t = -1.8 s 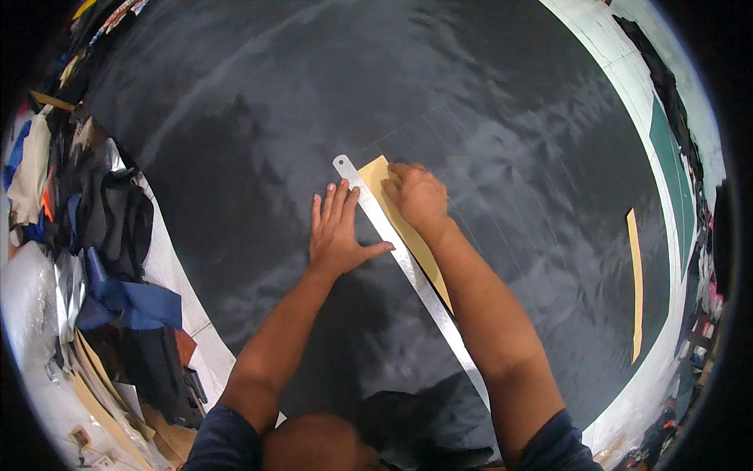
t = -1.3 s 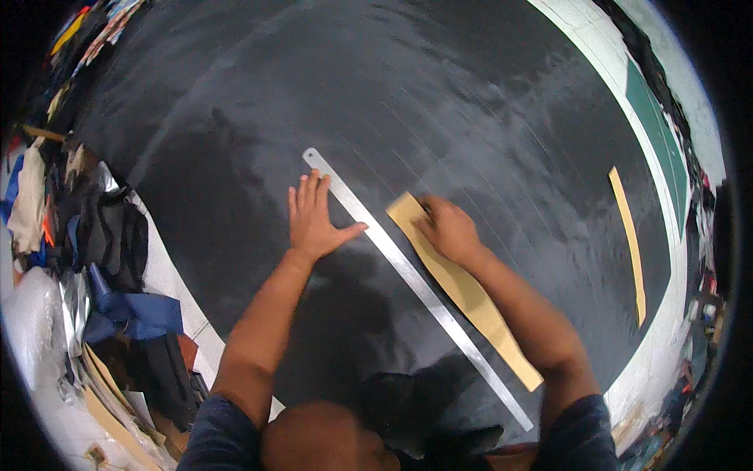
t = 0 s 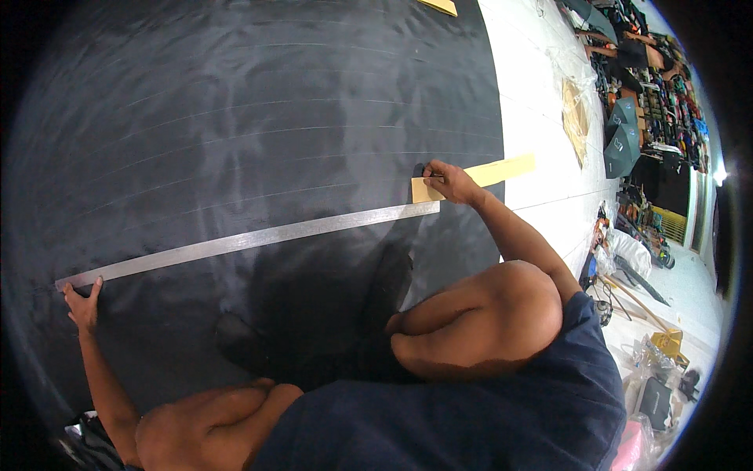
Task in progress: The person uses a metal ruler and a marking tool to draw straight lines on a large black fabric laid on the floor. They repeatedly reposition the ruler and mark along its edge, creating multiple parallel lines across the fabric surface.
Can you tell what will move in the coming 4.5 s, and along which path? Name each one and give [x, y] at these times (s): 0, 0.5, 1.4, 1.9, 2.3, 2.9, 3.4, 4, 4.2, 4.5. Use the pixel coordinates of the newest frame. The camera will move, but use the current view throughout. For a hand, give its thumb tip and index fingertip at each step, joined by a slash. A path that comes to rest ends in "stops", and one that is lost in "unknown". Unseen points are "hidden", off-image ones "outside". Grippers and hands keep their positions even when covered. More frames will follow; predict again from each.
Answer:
long metal ruler: [245, 240] [244, 241] [243, 243] [244, 242] [241, 244] [212, 246] [178, 251] [140, 262] stops
wide yellow cardboard strip: [482, 174] [481, 177] [479, 177] [479, 177] [479, 177] [467, 174] [460, 151] stops
thin marking tool: [434, 177] [434, 177] [436, 178] [435, 177] [435, 176] [326, 145] [200, 125] [58, 266] [58, 271] [62, 271]
right hand: [427, 180]/[429, 175] [427, 181]/[428, 176] [428, 181]/[430, 177] [428, 181]/[430, 176] [427, 182]/[430, 176] [440, 156]/[442, 149] [193, 129]/[215, 121] [56, 269]/[56, 261] [57, 273]/[57, 266] [67, 272]/[64, 266]

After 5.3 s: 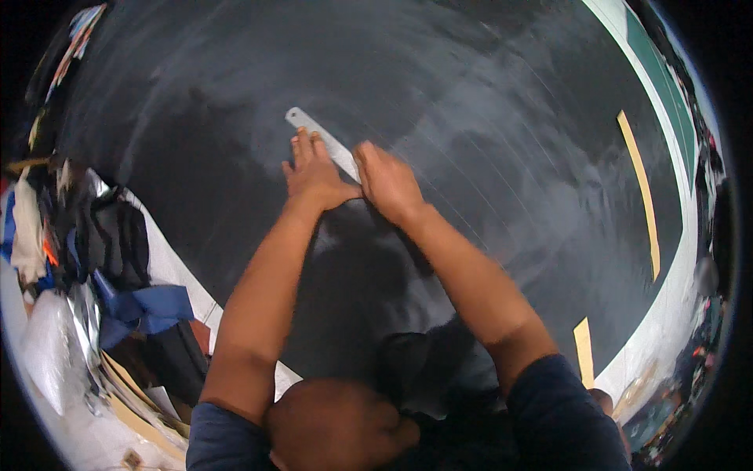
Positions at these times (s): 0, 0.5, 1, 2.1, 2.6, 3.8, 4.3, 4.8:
long metal ruler: [341, 155] [433, 272] [423, 271] [403, 229] [467, 281] [521, 342] [513, 334] [512, 334]
thin marking tool: [355, 153] [510, 324] [550, 380] hidden hidden hidden hidden hidden
left hand: [364, 194]/[309, 133] [329, 173]/[301, 126] [311, 158]/[277, 116] [339, 176]/[297, 121] [332, 169]/[299, 118] [418, 248]/[408, 216] [425, 257]/[407, 222] [430, 259]/[408, 223]
right hand: [361, 168]/[365, 161] [505, 321]/[508, 321] [555, 377]/[553, 379] [453, 232]/[449, 214] [539, 383]/[547, 372] [557, 388]/[562, 392] stops

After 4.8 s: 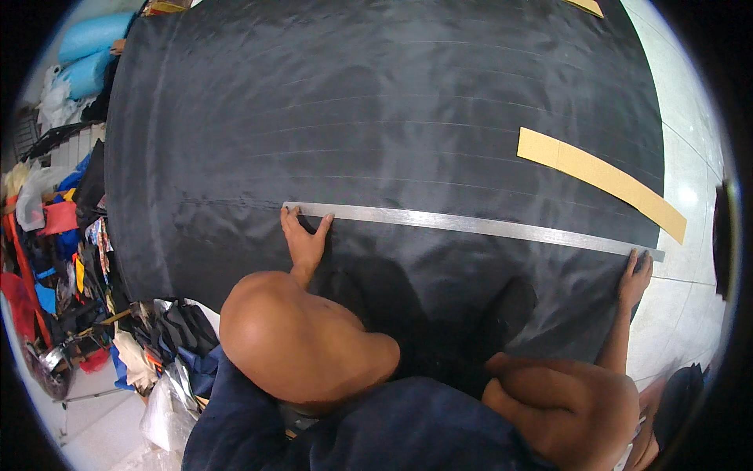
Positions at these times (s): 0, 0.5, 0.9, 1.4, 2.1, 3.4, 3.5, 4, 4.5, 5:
long metal ruler: [473, 225] [475, 224] [495, 225] [503, 227] [517, 231] [532, 231] [532, 230] [534, 230] [541, 229] [545, 232]
wide yellow cardboard strip: [607, 178] [607, 178] [607, 178] [607, 178] [607, 178] [686, 234] stops
left hand: [328, 217]/[295, 207] [325, 218]/[293, 208] [307, 217]/[279, 206] [309, 215]/[281, 203] [465, 255]/[489, 215] [537, 289]/[551, 237] [535, 288]/[550, 237] [538, 287]/[551, 236] [541, 257]/[555, 236] [533, 240]/[543, 223]
right hand: [637, 246]/[647, 245] [638, 252]/[646, 250] [626, 246]/[642, 246] [629, 249]/[645, 249] [654, 238]/[663, 240] [663, 230]/[664, 227] [662, 231]/[663, 226] [660, 230]/[660, 226] [668, 227]/[674, 225] [644, 259]/[650, 256]

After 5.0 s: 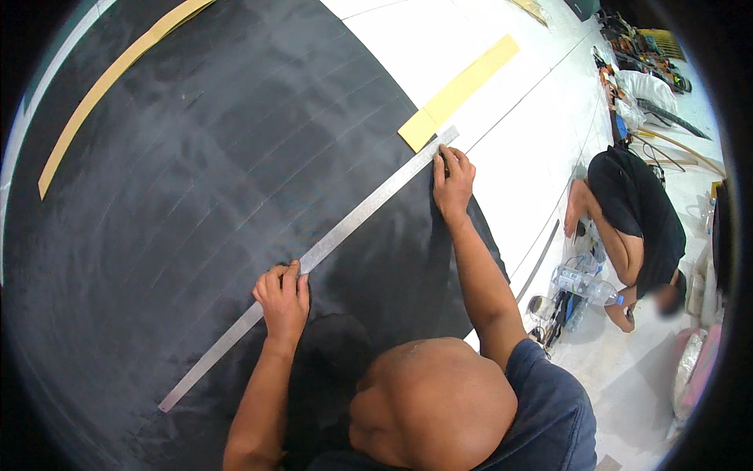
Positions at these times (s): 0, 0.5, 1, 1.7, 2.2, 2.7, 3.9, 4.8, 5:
long metal ruler: [306, 263] [305, 262] [300, 262] [298, 270] [297, 276] [289, 287] [296, 279] [301, 269] [300, 269]
wide yellow cardboard strip: [460, 91] [460, 91] [464, 88] [477, 95] [473, 94] [447, 88] stops
thin marking tool: hidden hidden hidden [432, 115] [428, 119] [349, 175] [424, 150] [390, 176] [327, 239]
right hand: [437, 158]/[443, 146] [438, 154]/[445, 141] [420, 137]/[420, 111] [429, 124]/[428, 115] [425, 128]/[425, 117] [372, 151]/[360, 157] [415, 155]/[418, 155] [388, 187]/[391, 180] [331, 245]/[330, 238]

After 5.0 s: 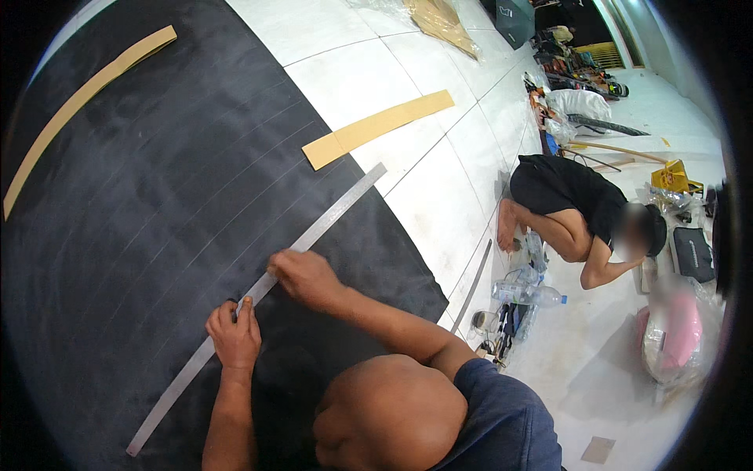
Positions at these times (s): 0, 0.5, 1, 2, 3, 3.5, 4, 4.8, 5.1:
long metal ruler: [249, 299] [251, 295] [243, 310] [213, 377] [196, 406] [183, 416] [166, 427] [150, 460] [149, 461]
wide yellow cardboard strip: [380, 124] [380, 124] [380, 124] [380, 124] [387, 116] [283, 186] [159, 325] [130, 453] [131, 456]
thin marking tool: [273, 266] [274, 272] [254, 272] [277, 309] hidden hidden hidden [107, 463] [108, 465]
left hand: [249, 312]/[247, 299] [247, 311]/[244, 298] [233, 337]/[230, 320] [169, 456]/[154, 456] [157, 458]/outside [148, 463]/outside [143, 467]/outside outside outside
right hand: [278, 272]/[276, 265] [274, 275]/[271, 270] [258, 290]/[251, 283] [286, 320]/[281, 310] [332, 136]/[343, 121] [250, 211]/[226, 185] [130, 324]/[117, 308] [114, 469]/[106, 461] [115, 470]/[108, 464]

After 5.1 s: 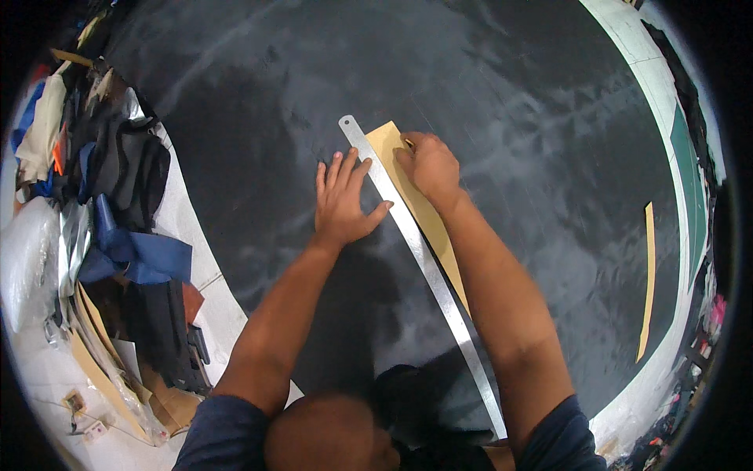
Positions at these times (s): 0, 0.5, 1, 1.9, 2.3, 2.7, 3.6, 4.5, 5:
long metal ruler: [433, 271] [436, 278] [425, 308] [412, 303] [411, 301] [413, 304] [433, 309] hidden hidden
wide yellow cardboard strip: [427, 221] [442, 231] [543, 424] [538, 451] [535, 452] [535, 453] [527, 455] [457, 233] [445, 246]
thin marking tool: [408, 141] [413, 147] [552, 382] [524, 428] [527, 427] [526, 428] hidden [434, 144] [410, 143]
left hand: [387, 203]/[367, 160] [386, 203]/[367, 161] [338, 164]/[330, 132] [337, 157]/[323, 113] [337, 159]/[319, 114] [339, 162]/[323, 118] [373, 202]/[354, 142] unknown
right hand: [401, 152]/[406, 138] [406, 159]/[411, 143] [546, 389]/[550, 382] [519, 426]/[520, 427] [519, 426]/[520, 426] [519, 425]/[520, 427] [520, 434]/[524, 428] [422, 153]/[427, 145] [401, 153]/[406, 145]

